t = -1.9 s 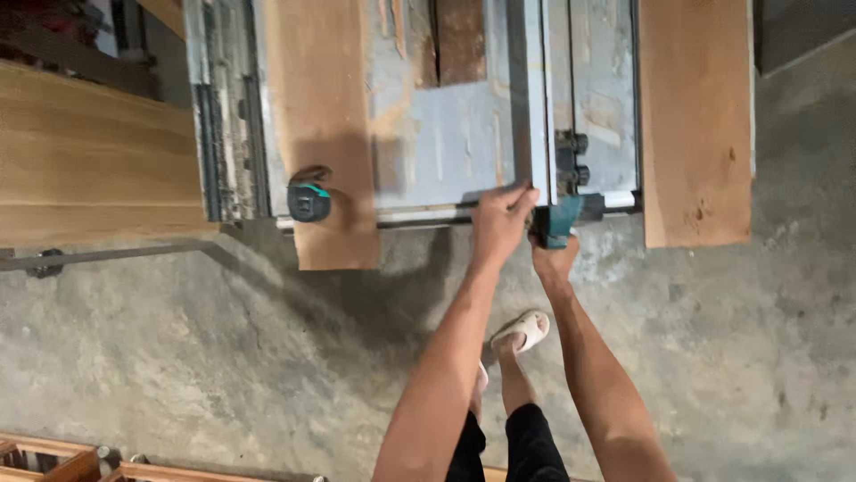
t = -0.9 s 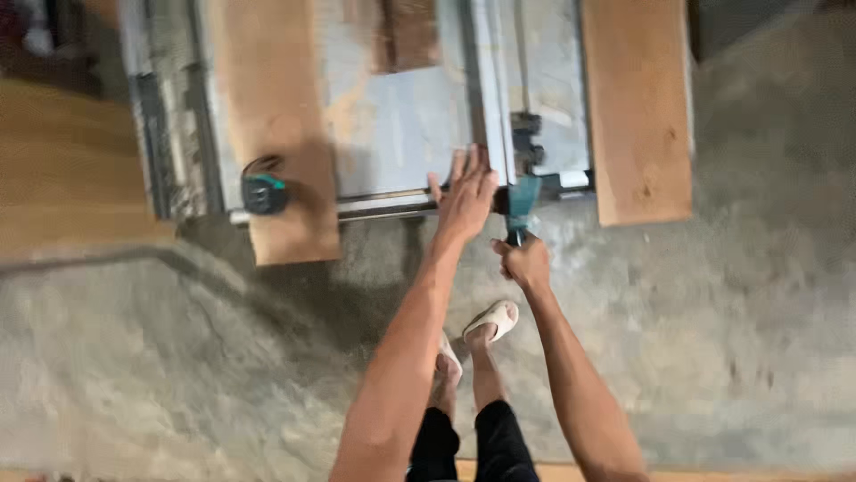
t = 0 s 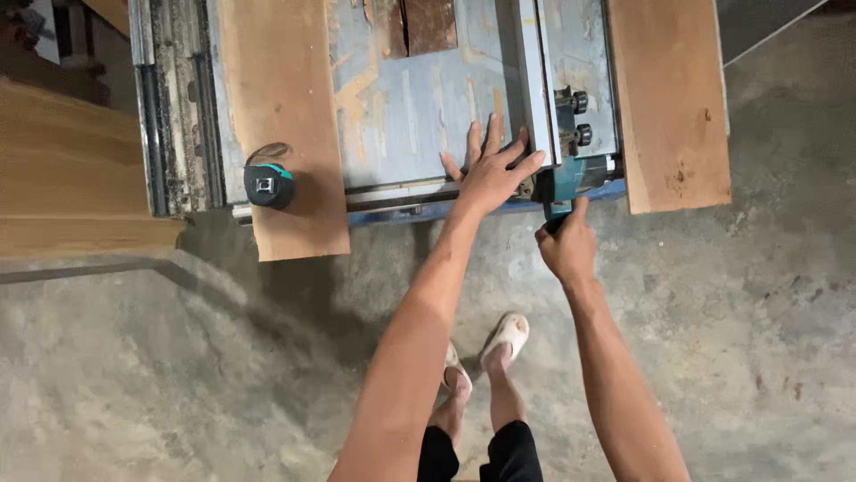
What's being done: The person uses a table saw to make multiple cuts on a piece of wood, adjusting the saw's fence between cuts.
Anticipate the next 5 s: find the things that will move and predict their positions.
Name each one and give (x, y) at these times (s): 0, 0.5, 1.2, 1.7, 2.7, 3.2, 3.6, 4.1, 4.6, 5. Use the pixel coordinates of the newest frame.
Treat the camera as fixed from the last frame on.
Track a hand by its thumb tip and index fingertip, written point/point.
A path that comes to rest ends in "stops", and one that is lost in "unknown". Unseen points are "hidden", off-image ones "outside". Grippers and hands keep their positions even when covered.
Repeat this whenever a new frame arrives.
aluminium saw fence with teal handle: (540, 74) (533, 73) (520, 58) (525, 58) (522, 42) (520, 24) stops
black and teal tape measure: (269, 185) (269, 185) (269, 185) (269, 185) (269, 185) (269, 185) (269, 185) (260, 184) (229, 150) (217, 151)
light brown wooden board: (284, 94) (284, 94) (284, 94) (284, 94) (284, 94) (284, 94) (284, 94) (279, 103) (330, 165) (451, 298)
brown wooden board with dark knots: (669, 67) (669, 67) (669, 67) (669, 67) (669, 67) (669, 67) outside outside stops
left hand: (543, 161)/(527, 138) (541, 155)/(519, 126) (532, 160)/(518, 131) (529, 161)/(517, 135) (541, 156)/(510, 134) (521, 262)/(525, 244) unknown
right hand: (545, 239)/(569, 216) (533, 242)/(558, 218) (529, 242)/(552, 222) (527, 237)/(550, 221) (564, 238)/(554, 240) (692, 256)/(680, 247) (711, 169)/(704, 184) (322, 261)/(327, 254) (372, 314)/(404, 292) (495, 395)/(502, 385)

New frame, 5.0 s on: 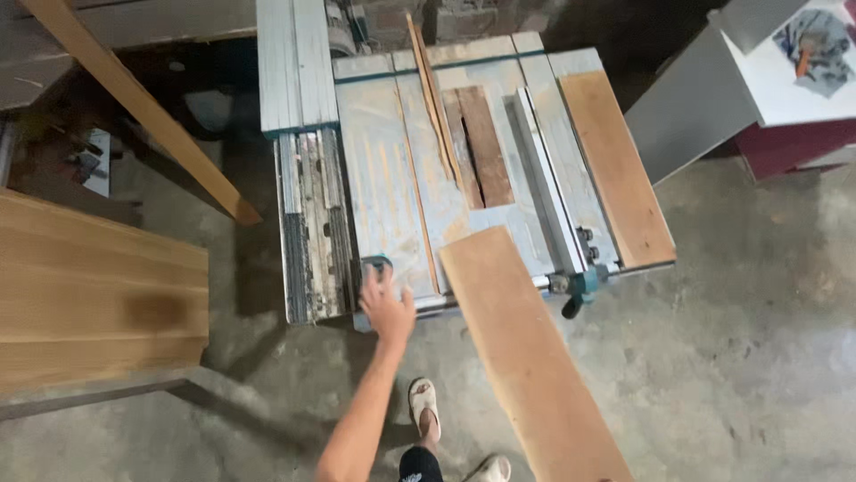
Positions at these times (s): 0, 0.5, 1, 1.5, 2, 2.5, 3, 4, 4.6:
light brown wooden board: (528, 361) (542, 327) (540, 308) (533, 291) (531, 288) (530, 282) (527, 270) (519, 237) (512, 211)
left hand: (410, 295)/(395, 277) (525, 338)/(495, 302) (525, 331)/(496, 296) (516, 311)/(493, 280) (510, 304)/(488, 274) (508, 294)/(486, 266) (504, 282)/(483, 255) (510, 282)/(484, 246) (517, 294)/(485, 245)
right hand: (572, 434)/(570, 429) (592, 435)/(596, 428) (585, 413)/(590, 414) (579, 391)/(580, 403) (572, 387)/(575, 395) (568, 377)/(570, 384) (564, 365)/(568, 373) (559, 326)/(565, 345) (552, 301)/(562, 320)

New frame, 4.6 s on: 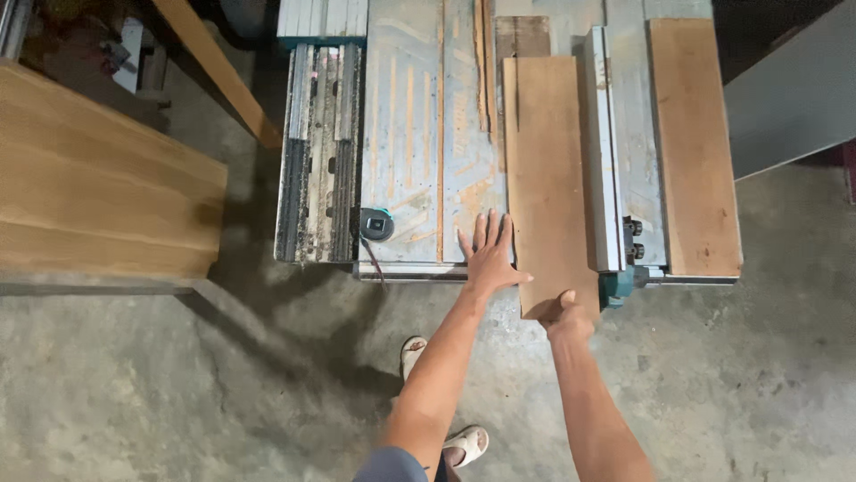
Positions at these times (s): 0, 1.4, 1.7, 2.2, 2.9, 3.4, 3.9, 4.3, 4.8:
light brown wooden board: (550, 185) (553, 144) (547, 136) (548, 118) (550, 92) (547, 64) (547, 41) (547, 28) (549, 13)
left hand: (532, 284)/(508, 220) (533, 241)/(514, 208) (437, 236)/(423, 203) (425, 267)/(404, 218) (427, 267)/(404, 215) (427, 268)/(404, 215) stops
right hand: (572, 299)/(579, 322) (552, 287)/(555, 243) (555, 273)/(554, 229) (552, 250)/(552, 211) (548, 222)/(550, 182) (548, 200)/(548, 161) (550, 171)/(549, 134) (547, 154)/(548, 116) (547, 141)/(547, 103)

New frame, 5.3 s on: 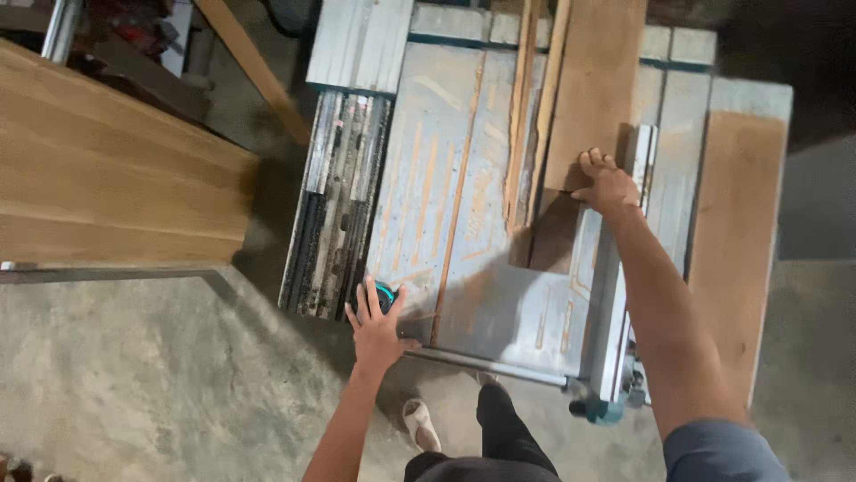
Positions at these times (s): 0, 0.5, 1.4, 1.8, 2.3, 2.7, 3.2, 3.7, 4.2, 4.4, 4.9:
black and teal tape measure: (380, 297) (380, 297) (380, 297) (380, 297) (380, 297) (380, 297) (380, 297) (380, 297) (428, 308) (428, 296) (401, 314)
light brown wooden board: (597, 74) (604, 33) (721, 148) (699, 294) (730, 452) (741, 435) (755, 446) (468, 377) (445, 330) (453, 312) (434, 257)
left hand: (420, 352)/(404, 294) (422, 353)/(407, 294) (419, 347)/(431, 307) (468, 399)/(477, 377) outside/(667, 468) outside/(705, 475) (697, 435)/(694, 426) (480, 431)/(469, 402) (427, 332)/(429, 305) (421, 333)/(421, 296) (408, 345)/(401, 309)
right hand: (572, 200)/(581, 158) (581, 150)/(595, 91) (763, 284)/(767, 248) (703, 435)/(715, 425) outside outside outside outside (440, 462)/(431, 461) (441, 453)/(431, 446) (420, 388)/(403, 388)

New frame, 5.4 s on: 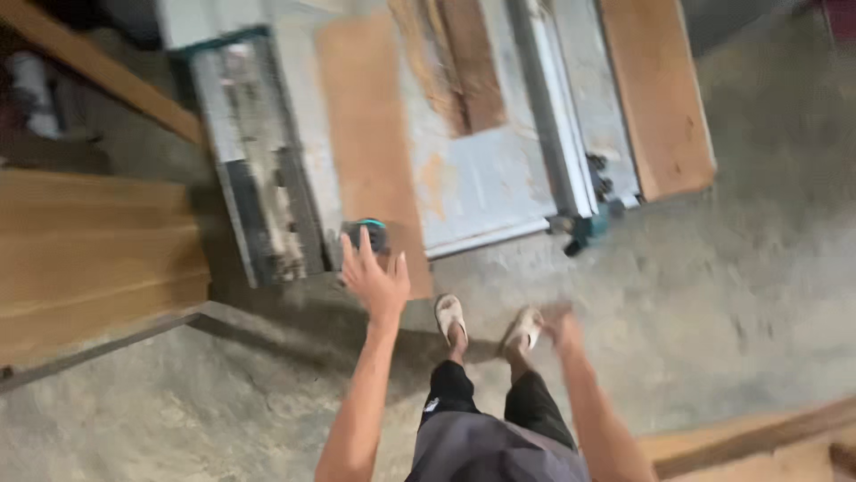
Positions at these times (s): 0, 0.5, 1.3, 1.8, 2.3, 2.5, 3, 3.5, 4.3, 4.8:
aluminium saw fence with teal handle: (563, 114) (565, 139) (564, 140) (578, 159) (575, 155) (576, 155) (573, 136) (558, 119) (557, 112) (557, 112)
light brown wooden board: (373, 154) (373, 154) (373, 154) (373, 154) (373, 154) (373, 154) (373, 154) (373, 154) (373, 154) (379, 175)
left hand: (406, 265)/(373, 237) (549, 252)/(548, 225) (549, 234)/(560, 216) (553, 235)/(561, 217) (551, 235)/(561, 218) (550, 234)/(561, 218) (550, 238)/(558, 221) (548, 240)/(553, 224) (408, 260)/(382, 229) (386, 250)/(366, 228)
right hand: (556, 309)/(550, 306) (545, 243)/(558, 242) (568, 269)/(572, 272) (568, 262)/(583, 240) (566, 260)/(576, 249) (566, 261)/(576, 248) (558, 255)/(570, 249) (589, 257)/(589, 262) (549, 260)/(537, 256) (416, 289)/(415, 288)

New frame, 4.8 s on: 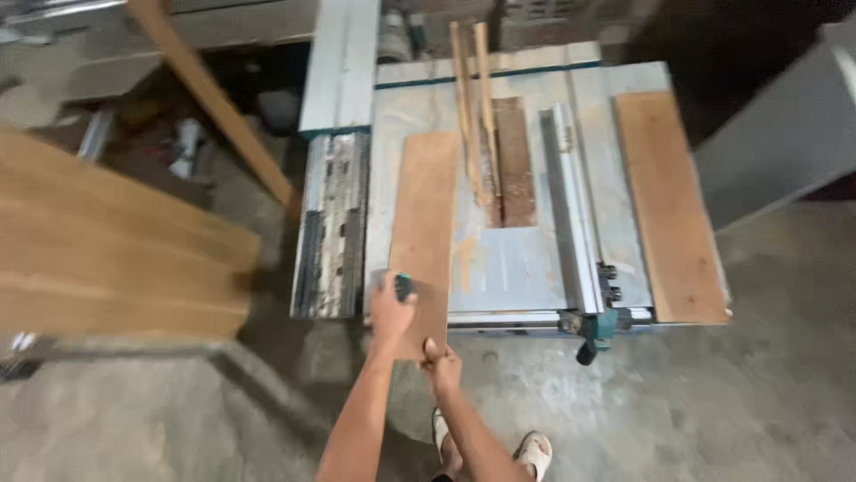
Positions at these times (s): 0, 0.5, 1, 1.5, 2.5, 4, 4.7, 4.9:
black and teal tape measure: (400, 287) (384, 267) stops
light brown wooden board: (421, 244) (491, 359) (533, 398) (549, 357) (545, 322) (539, 264) (533, 231) (535, 229)
left hand: (411, 304)/(400, 280) (404, 300)/(394, 278) (502, 368)/(487, 332) (528, 347)/(507, 309) (524, 315)/(503, 279) (527, 321)/(502, 277) stops
right hand: (429, 345)/(427, 348) outside outside outside (578, 448)/(577, 462) (568, 366)/(579, 386) (563, 331)/(578, 355) (562, 328)/(575, 349)

